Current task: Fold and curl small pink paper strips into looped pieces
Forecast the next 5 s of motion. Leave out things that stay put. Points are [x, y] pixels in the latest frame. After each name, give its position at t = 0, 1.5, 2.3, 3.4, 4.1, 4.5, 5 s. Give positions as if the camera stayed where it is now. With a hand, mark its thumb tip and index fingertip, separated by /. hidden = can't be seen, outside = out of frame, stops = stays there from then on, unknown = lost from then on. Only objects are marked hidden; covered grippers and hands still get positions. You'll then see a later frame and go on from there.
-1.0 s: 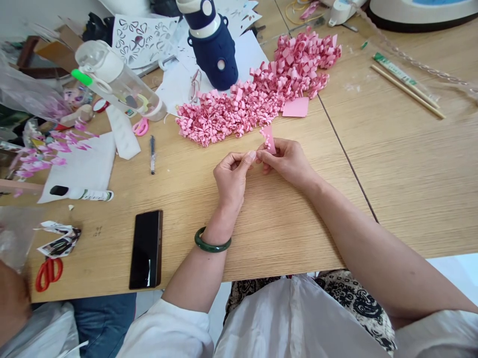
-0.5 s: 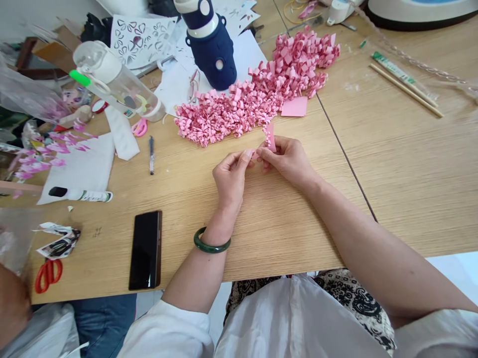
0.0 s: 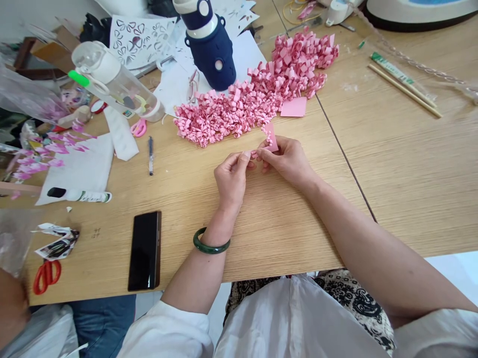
pink paper piece with cut strips: [270, 138] [268, 139] [272, 139] [274, 139] [275, 138] [280, 134] [273, 138]
left hand: [250, 148]/[255, 153] [256, 149]/[252, 156] [250, 147]/[250, 152] [234, 148]/[235, 160] [230, 149]/[238, 152] [238, 147]/[237, 143] [269, 173]/[260, 136]
right hand: [252, 149]/[260, 155] [251, 152]/[258, 156] [252, 149]/[260, 154] [258, 150]/[261, 153] [259, 148]/[261, 152] [263, 143]/[265, 147] [261, 150]/[260, 154]

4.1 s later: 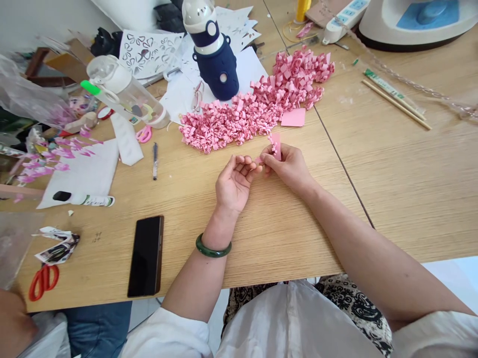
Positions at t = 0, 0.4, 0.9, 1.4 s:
pink paper piece with cut strips: [276, 147] [281, 143] [274, 147] [252, 169]
left hand: [233, 157]/[240, 160] [241, 155]/[240, 151] [271, 180]/[263, 146] [312, 259]/[350, 253]
right hand: [261, 155]/[263, 159] [264, 151]/[266, 155] [262, 157]/[262, 161] [254, 179]/[255, 180]

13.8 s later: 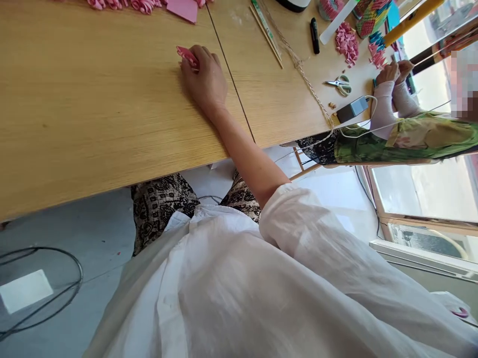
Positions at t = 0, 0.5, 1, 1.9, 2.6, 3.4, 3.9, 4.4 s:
pink paper piece with cut strips: [189, 57] [184, 56] [196, 63] [188, 65] [186, 96] stops
right hand: [182, 62]/[182, 63] [182, 62]/[181, 64] [190, 64]/[189, 68] [180, 66]/[176, 65] [179, 107]/[173, 86] [182, 136]/[157, 142] [187, 133]/[156, 148] [187, 139]/[159, 152]

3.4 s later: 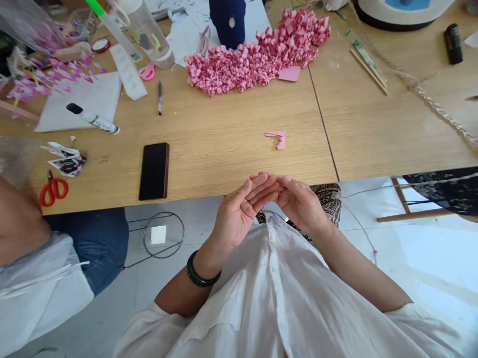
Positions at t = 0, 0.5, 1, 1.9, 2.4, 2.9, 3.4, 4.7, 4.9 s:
left hand: [250, 178]/[266, 176] [245, 180]/[267, 175] [255, 184]/[268, 182] [219, 173]/[267, 166] [213, 171]/[259, 158] [204, 179]/[248, 164] [217, 176]/[266, 165] [264, 188]/[278, 193] [261, 188]/[275, 190]
right hand: [282, 174]/[263, 175] [284, 170]/[262, 179] [284, 175]/[263, 182] [289, 170]/[267, 177] [318, 155]/[283, 149] [343, 156]/[300, 153] [364, 167]/[322, 161] [298, 200]/[294, 200] [287, 196]/[283, 197]

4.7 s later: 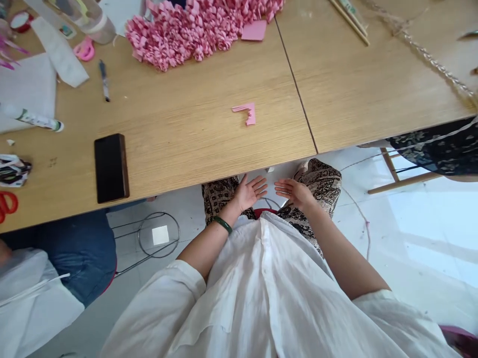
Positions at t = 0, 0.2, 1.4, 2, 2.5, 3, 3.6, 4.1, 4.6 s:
left hand: [248, 173]/[263, 176] [246, 174]/[260, 174] [268, 181]/[264, 196] [261, 197]/[254, 196] [253, 191]/[246, 197] [254, 186]/[244, 196] [250, 187]/[243, 195] [243, 179]/[240, 194] [242, 180]/[240, 193]
right hand: [285, 181]/[280, 182] [274, 179]/[270, 180] [276, 186]/[265, 181] [272, 185]/[260, 182] [284, 173]/[290, 192] [282, 169]/[290, 191] [276, 172]/[285, 190] stops

